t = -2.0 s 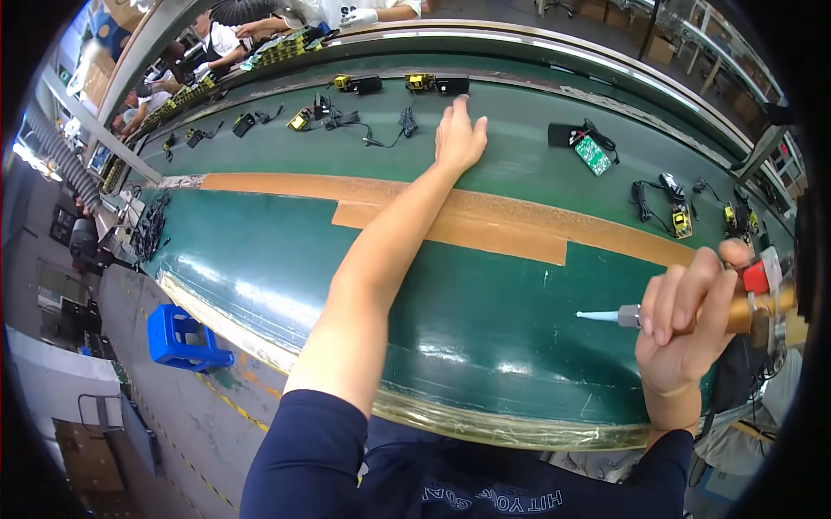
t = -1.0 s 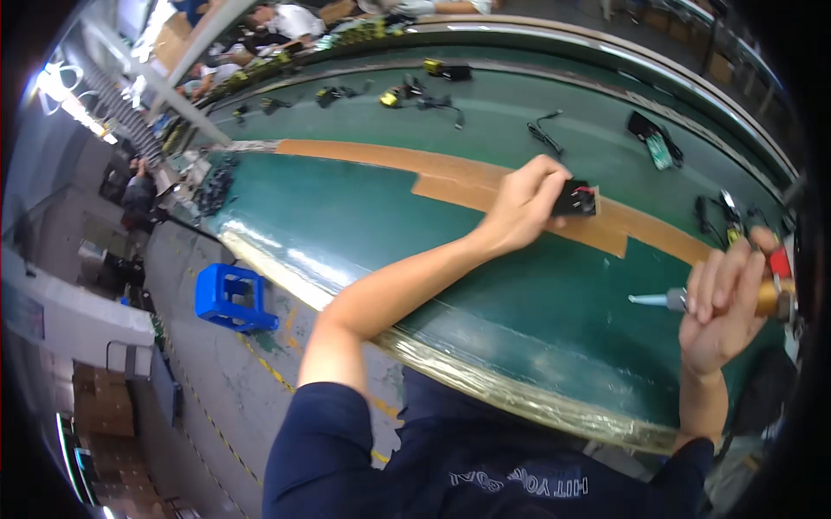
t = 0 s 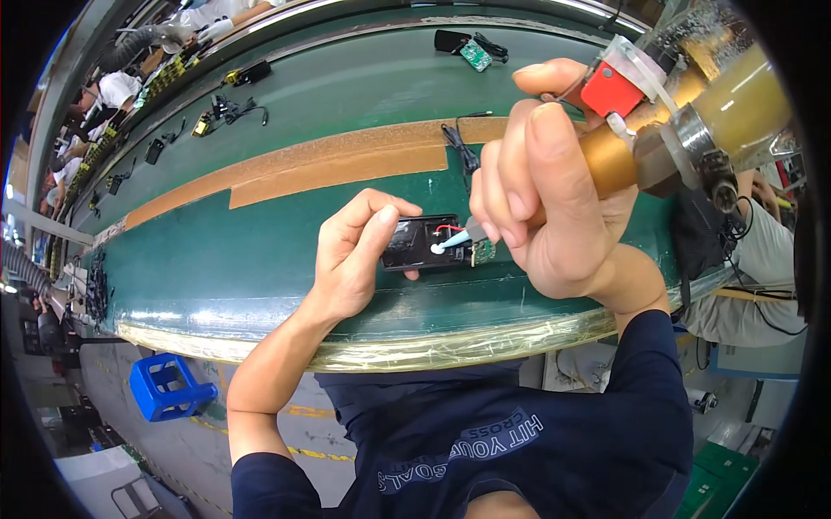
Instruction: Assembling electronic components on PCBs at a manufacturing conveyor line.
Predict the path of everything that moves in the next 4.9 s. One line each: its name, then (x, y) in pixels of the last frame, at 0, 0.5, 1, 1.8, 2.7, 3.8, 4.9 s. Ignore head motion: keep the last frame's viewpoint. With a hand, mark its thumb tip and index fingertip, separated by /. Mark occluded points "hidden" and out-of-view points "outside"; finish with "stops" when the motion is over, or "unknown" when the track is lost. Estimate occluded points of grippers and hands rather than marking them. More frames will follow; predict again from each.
glue dispenser with blue nozzle and red switch: (608, 161) (596, 138) (641, 174) (541, 6) (633, 135) (614, 124) (586, 123)
black power adapter with circuit board and cable: (431, 243) (434, 245) (452, 48) stops
black power adapter with circuit board and cable: (247, 74) (247, 74) (247, 74) (247, 74) (247, 74) (411, 176) (432, 230)
black power adapter with circuit board and cable: (210, 117) (210, 117) (210, 117) (222, 109) (200, 177) stops
left hand: (395, 211)/(419, 216) (393, 215)/(413, 219) (327, 98)/(336, 94) (264, 84)/(251, 91) (239, 144)/(222, 125) (376, 181)/(384, 180) (390, 196)/(406, 197)
right hand: (556, 107)/(521, 53) (540, 88)/(507, 33) (579, 101)/(518, 21) outside (568, 75)/(517, 4) (558, 80)/(528, 20) (541, 75)/(499, 23)

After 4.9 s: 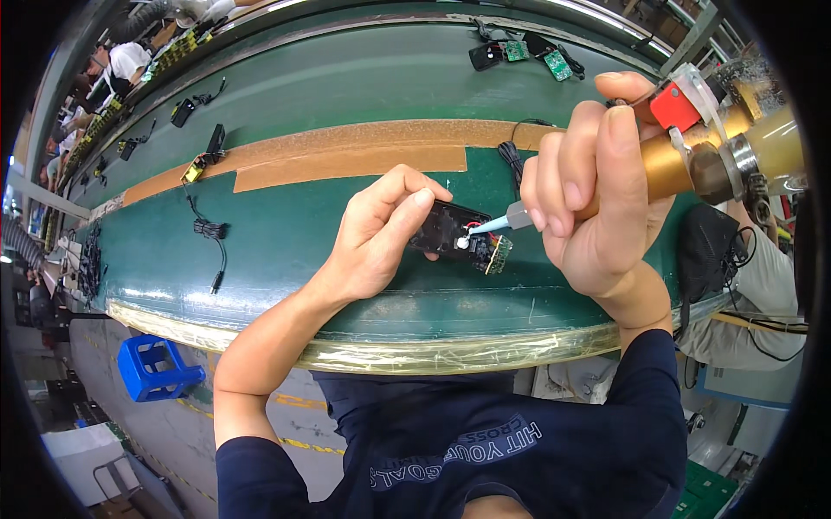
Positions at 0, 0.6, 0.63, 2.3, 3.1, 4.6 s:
glue dispenser with blue nozzle and red switch: (662, 166) (654, 166) (658, 165) hidden (657, 160) (704, 164)
black power adapter with circuit board and cable: (457, 235) (458, 220) (457, 212) (565, 96) stops
black power adapter with circuit board and cable: (205, 156) (205, 156) (205, 156) (445, 213) (459, 237) (488, 78)
left hand: (429, 200)/(445, 202) (424, 185)/(439, 192) (421, 172)/(436, 177) (427, 200)/(435, 196) (432, 214)/(444, 211) (409, 300)/(406, 282)

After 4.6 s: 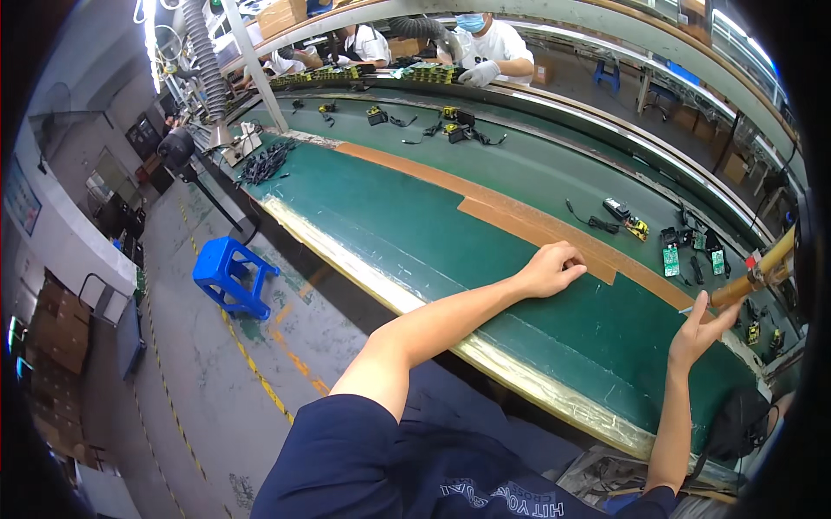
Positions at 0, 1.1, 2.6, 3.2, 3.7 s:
glue dispenser with blue nozzle and red switch: (732, 292) (711, 300) stops
left hand: (579, 271)/(579, 266) (601, 305)/(598, 296) (595, 306)/(625, 273) (593, 310)/(627, 290) (589, 291)/(626, 270)
right hand: (706, 295)/(724, 281) (635, 365)/(645, 351) (570, 275)/(568, 245) (587, 267)/(583, 242) (582, 268)/(578, 244)

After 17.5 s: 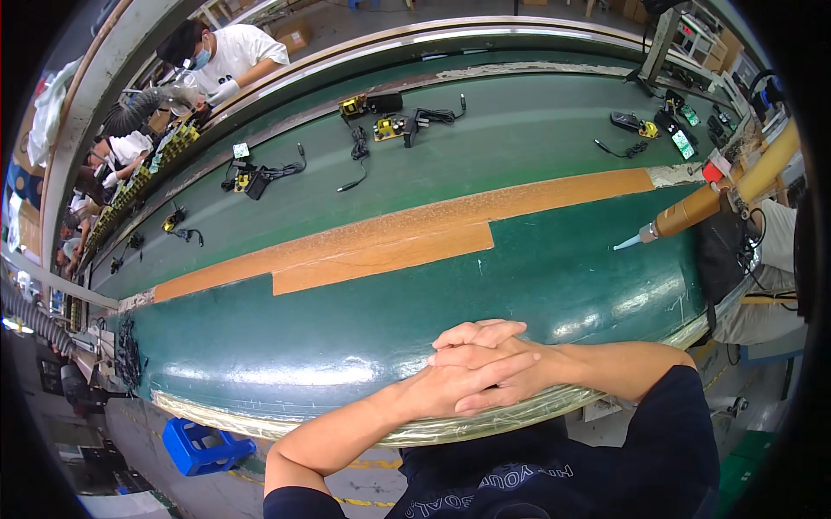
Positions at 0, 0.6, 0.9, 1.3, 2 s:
glue dispenser with blue nozzle and red switch: (687, 213) (687, 213) (687, 213) (687, 213) (642, 161)
black power adapter with circuit board and cable: (396, 128) (396, 128) (396, 128) (396, 128) (472, 207)
right hand: (459, 375)/(432, 343) (465, 409)/(441, 355) (513, 409)/(522, 352) (726, 348)/(782, 311) (600, 77)/(578, 55)

